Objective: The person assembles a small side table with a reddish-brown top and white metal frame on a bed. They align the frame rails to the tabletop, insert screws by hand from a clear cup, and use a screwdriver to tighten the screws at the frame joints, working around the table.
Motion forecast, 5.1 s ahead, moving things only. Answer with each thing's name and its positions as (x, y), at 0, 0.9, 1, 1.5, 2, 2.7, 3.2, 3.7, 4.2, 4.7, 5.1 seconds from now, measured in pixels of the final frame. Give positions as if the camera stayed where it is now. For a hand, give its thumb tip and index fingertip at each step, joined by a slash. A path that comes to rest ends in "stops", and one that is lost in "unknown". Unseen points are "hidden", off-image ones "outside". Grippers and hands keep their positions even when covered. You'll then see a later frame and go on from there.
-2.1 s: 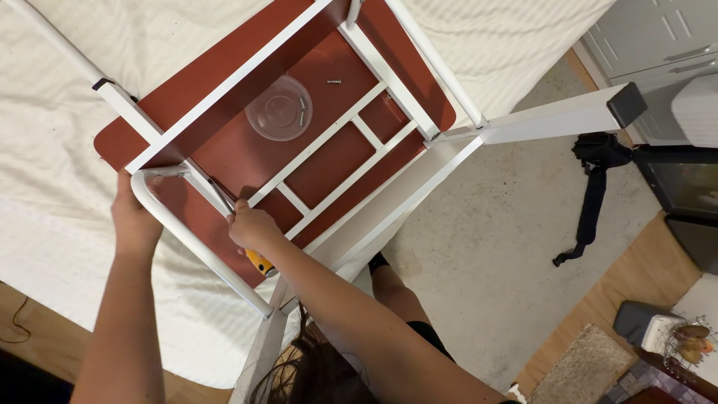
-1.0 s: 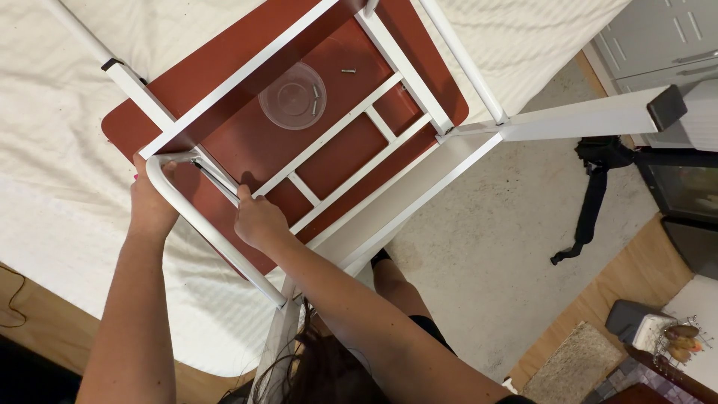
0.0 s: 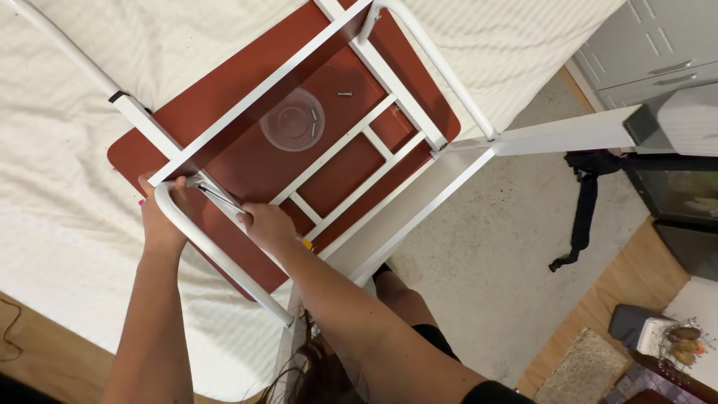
yellow-handled screwdriver: (247, 214) (311, 148) (317, 137) (300, 108) (312, 25) (316, 22) (331, 12) (340, 5) (337, 55) (413, 28) (529, 4)
left hand: (183, 176)/(172, 180) (313, 156)/(271, 130) (336, 152)/(316, 135) (304, 133)/(296, 128) (328, 57)/(311, 37) (330, 56)/(314, 39) (343, 49)/(329, 30) (352, 42)/(339, 33) (338, 72)/(334, 62) (372, 107)/(382, 92) (372, 78)/(367, 57)
right hand: (233, 211)/(237, 214) (303, 113)/(301, 129) (310, 101)/(301, 123) (333, 103)/(330, 93) (359, 60)/(358, 55) (361, 53)/(366, 49) (381, 41)/(374, 46) (385, 33)/(373, 48) (370, 66)/(354, 84) (397, 45)/(423, 42) (514, 24)/(541, 1)

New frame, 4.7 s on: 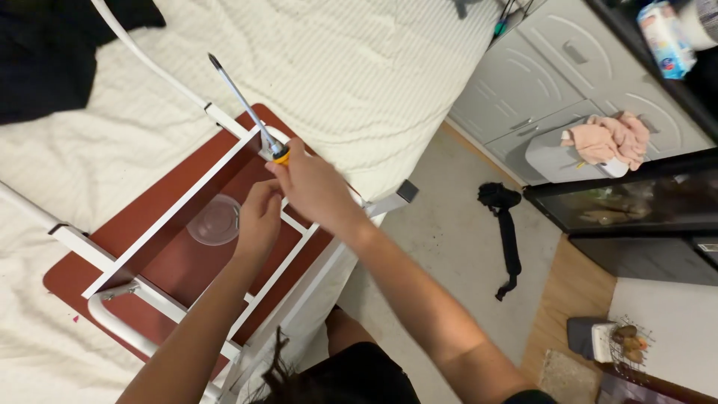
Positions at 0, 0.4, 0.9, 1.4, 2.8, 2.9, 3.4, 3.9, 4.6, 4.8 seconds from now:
yellow-handled screwdriver: (279, 151) (371, 116) (324, 181) (316, 182) (322, 180) (324, 179) (324, 177) stops
left hand: (276, 197)/(283, 185) (280, 174)/(273, 160) (267, 134)/(253, 117) (260, 129)/(256, 114) (278, 151)/(272, 154) (279, 148)/(274, 151) (279, 138)/(279, 142) (277, 141)/(278, 142) (262, 133)/(245, 107) (272, 130)/(255, 127)
right hand: (269, 164)/(291, 157) (364, 129)/(380, 112) (322, 184)/(326, 182) (314, 183)/(323, 195) (319, 183)/(325, 190) (320, 184)/(327, 193) (322, 182)/(326, 189) (320, 180)/(325, 188) (321, 179)/(329, 178) (320, 176)/(319, 179)

